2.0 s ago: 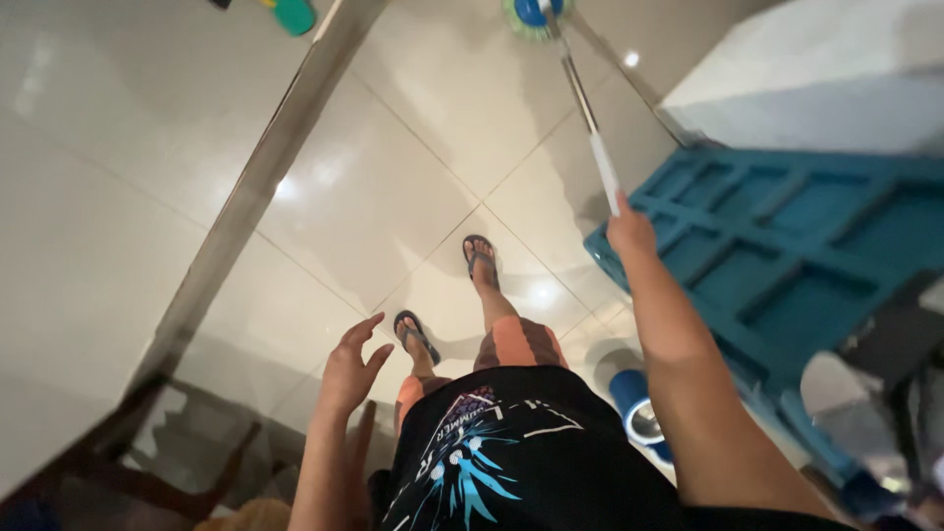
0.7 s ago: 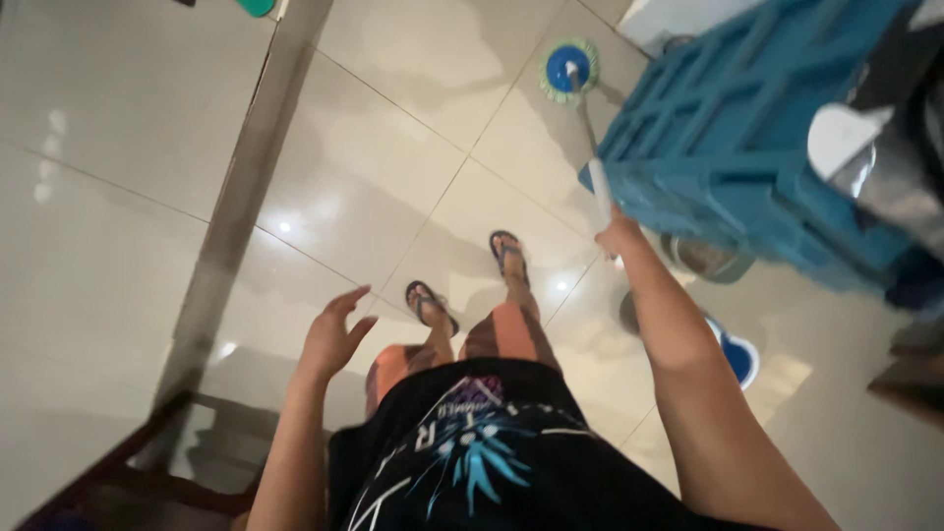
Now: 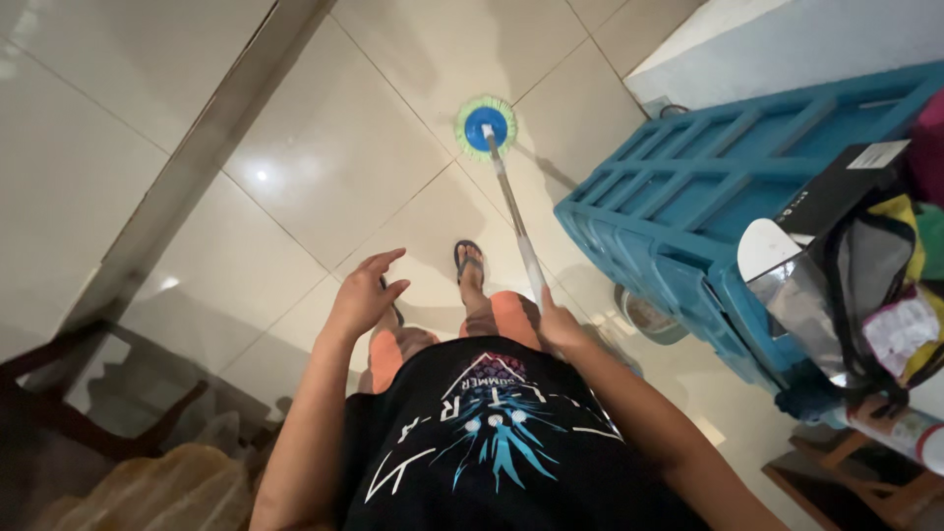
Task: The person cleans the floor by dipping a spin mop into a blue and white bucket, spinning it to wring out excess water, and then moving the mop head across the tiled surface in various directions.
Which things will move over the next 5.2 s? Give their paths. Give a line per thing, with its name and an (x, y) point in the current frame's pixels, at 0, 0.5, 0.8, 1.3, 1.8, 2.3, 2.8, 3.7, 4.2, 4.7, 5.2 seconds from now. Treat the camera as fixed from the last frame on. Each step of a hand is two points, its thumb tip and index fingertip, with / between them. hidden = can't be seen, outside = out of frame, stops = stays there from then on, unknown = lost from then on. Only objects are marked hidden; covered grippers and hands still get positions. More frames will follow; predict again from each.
spin mop with blue and green head: (506, 192) (493, 103) (483, 231) (396, 147) (433, 254) (317, 235) (289, 237) (319, 243) (306, 137) outside outside
left hand: (405, 286)/(401, 250) (375, 327)/(361, 299) (382, 312)/(366, 281) (370, 351)/(351, 325) (342, 382)/(321, 358) (325, 480)/(302, 462) (328, 481)/(306, 462) (295, 449)/(270, 428) (284, 377)/(257, 358) (296, 301)/(270, 279) (320, 303)/(295, 283)
right hand: (544, 308)/(551, 298) (563, 218)/(554, 166) (583, 330)/(572, 295) (501, 207)/(489, 176) (555, 301)/(535, 270) (413, 256)/(404, 242) (413, 269)/(397, 237) (432, 270)/(415, 248) (443, 136)/(434, 124) (564, 38)/(546, 16) (538, 65)/(518, 19)

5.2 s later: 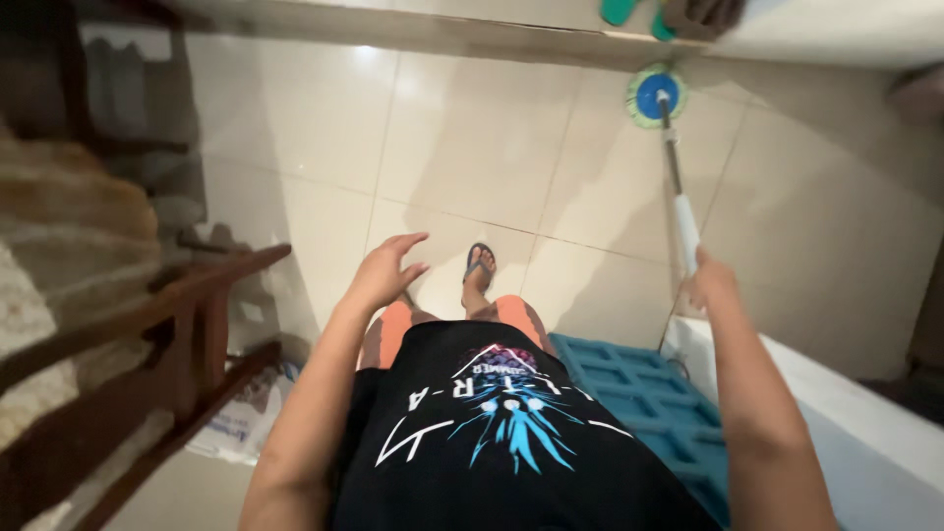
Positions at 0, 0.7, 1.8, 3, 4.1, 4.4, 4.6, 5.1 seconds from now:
spin mop with blue and green head: (673, 159) (349, 147) (215, 176) (253, 105) (328, 147) (217, 117) (158, 84) (309, 98)
left hand: (425, 266)/(423, 234) (286, 294)/(279, 265) (219, 333)/(205, 313) (316, 325)/(296, 312) (307, 285)/(284, 263) (250, 281)/(230, 261) (208, 264)/(189, 243) (191, 200)/(181, 173)
right hand: (684, 285)/(701, 248) (480, 220)/(453, 198) (320, 181)/(314, 170) (363, 92)/(348, 88) (454, 152)/(438, 135) (324, 119)/(341, 119) (260, 91)/(281, 93) (433, 148)/(421, 125)

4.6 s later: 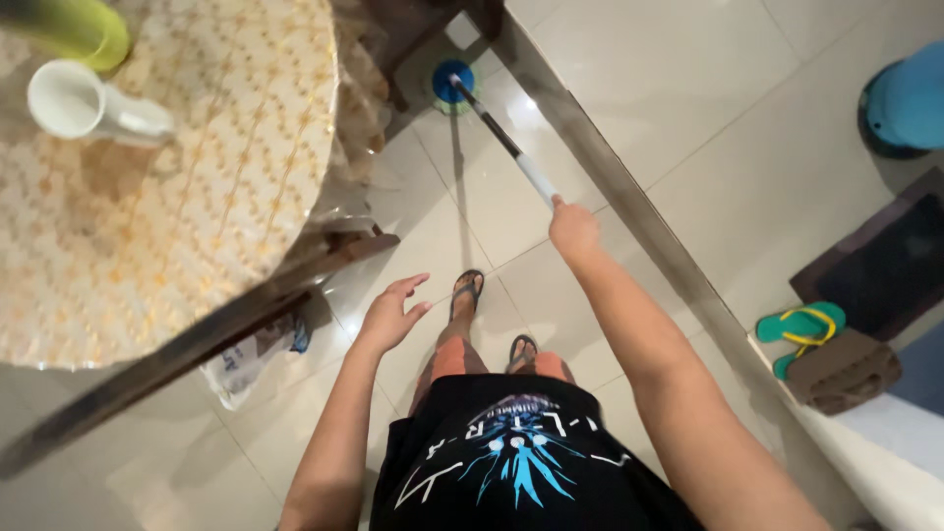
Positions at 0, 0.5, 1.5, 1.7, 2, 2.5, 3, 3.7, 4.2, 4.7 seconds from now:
spin mop with blue and green head: (496, 130) (577, 236) (601, 203) (644, 272) (703, 380) (670, 359) (636, 271) (605, 274) (528, 115) (514, 197)
left hand: (432, 307)/(428, 275) (474, 263)/(481, 233) (518, 295)/(528, 264) (555, 337)/(565, 307) (617, 386)/(630, 356) (599, 393)/(609, 362) (576, 384)/(582, 351) (552, 337)/(560, 306) (465, 273)/(467, 244) (464, 242)/(465, 213)
right hand: (557, 207)/(561, 213) (641, 370)/(641, 340) (643, 315)/(641, 309) (682, 409)/(684, 388) outside/(735, 512) (729, 518)/(724, 480) (662, 374)/(657, 355) (687, 409)/(662, 367) (591, 215)/(577, 187) (602, 323)/(581, 288)

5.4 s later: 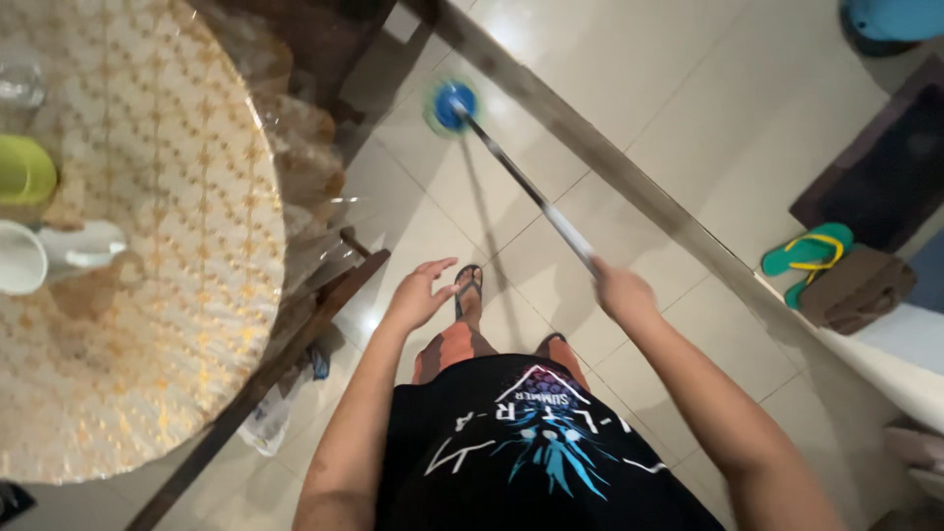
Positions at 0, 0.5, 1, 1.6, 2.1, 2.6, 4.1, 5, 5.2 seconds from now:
spin mop with blue and green head: (509, 165) (509, 140) (583, 194) (744, 392) (748, 404) (655, 332) (746, 395) (704, 446) (755, 437)
left hand: (457, 289)/(455, 258) (468, 291)/(468, 260) (516, 323)/(517, 290) (651, 399)/(662, 368) (652, 413)/(665, 382) (615, 409)/(623, 376) (653, 374)/(673, 349) (664, 381)/(687, 367) (670, 390)/(688, 371)
right hand: (599, 283)/(596, 260) (571, 245)/(565, 221) (644, 302)/(632, 279) (740, 525)/(749, 499) outside/(737, 496) (697, 465)/(683, 424) (701, 488)/(713, 469) (622, 506)/(640, 502) (671, 496)/(697, 485)

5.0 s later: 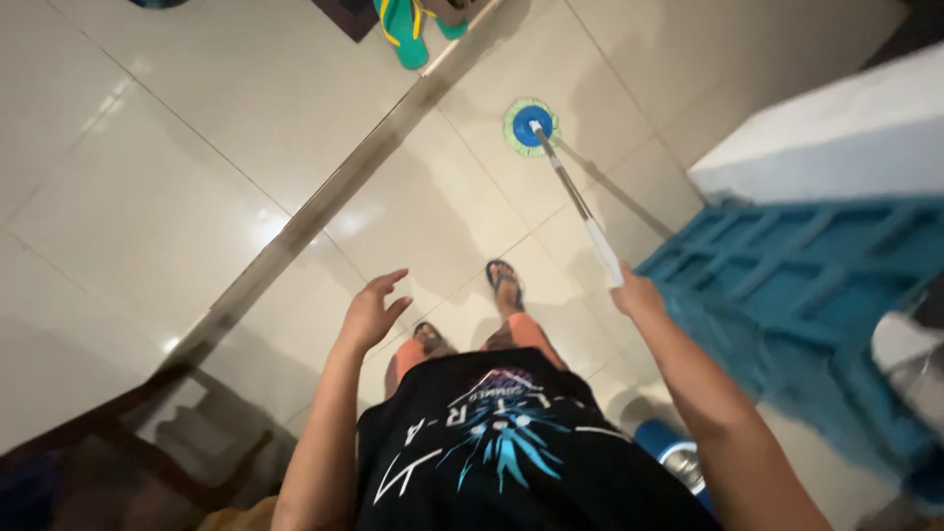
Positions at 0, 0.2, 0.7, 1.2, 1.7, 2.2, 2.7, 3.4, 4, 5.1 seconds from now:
spin mop with blue and green head: (566, 181) (565, 120) (522, 117) (443, 213) (406, 268) (517, 299) (466, 223) (408, 281) (438, 355) (358, 415)
left hand: (411, 300)/(405, 269) (423, 292)/(413, 264) (432, 318)/(414, 292) (373, 383)/(359, 357) (346, 444)/(329, 417) (391, 405)/(382, 374) (410, 409)/(395, 381) (446, 449)/(420, 431) (431, 468)/(408, 453) (400, 508)/(378, 499)
right hand: (615, 285)/(622, 257) (618, 224)/(615, 187) (587, 212)/(576, 173) (525, 304)/(509, 267) (486, 326)/(483, 307) (620, 390)/(610, 357) (567, 304)/(550, 265) (536, 295)/(505, 276) (585, 332)/(540, 327) (446, 315)/(413, 332)

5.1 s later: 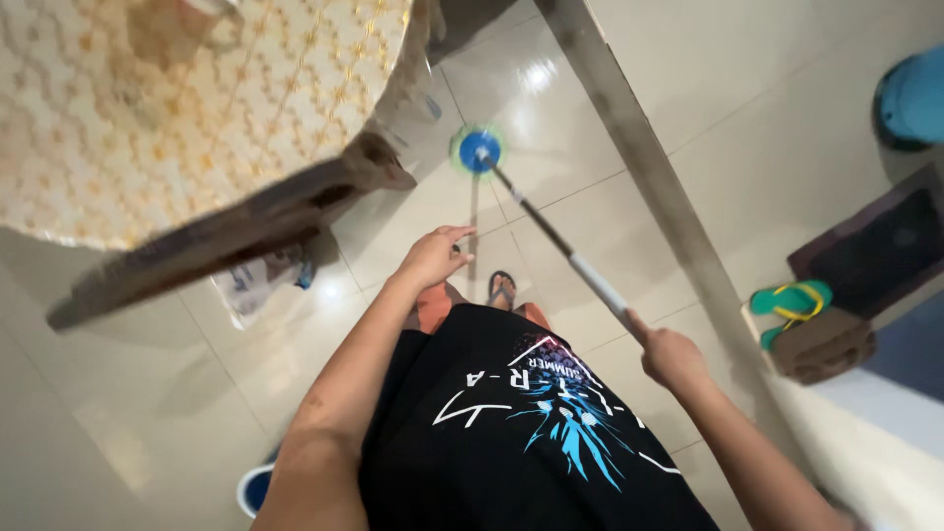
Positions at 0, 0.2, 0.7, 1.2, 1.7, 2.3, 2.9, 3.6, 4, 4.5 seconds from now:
spin mop with blue and green head: (535, 217) (536, 233) (452, 161) (498, 265) (445, 193) (544, 293) (524, 98) (545, 55) (556, 41) (548, 15)
left hand: (467, 261)/(472, 232) (486, 291)/(485, 261) (441, 359)/(431, 329) (396, 392)/(386, 362) (362, 437)/(352, 407) (393, 389)/(390, 357) (437, 303)/(429, 274) (477, 246)/(470, 219) (480, 232)/(472, 205) (472, 244)/(464, 219)
right hand: (653, 350)/(631, 308) (631, 340)/(629, 307) (539, 231)/(527, 209) (609, 378)/(593, 346) (520, 266)/(510, 242) (618, 415)/(612, 380) (603, 188)/(595, 169) (625, 177)/(621, 148) (640, 159)/(629, 135) (608, 117)/(603, 91)

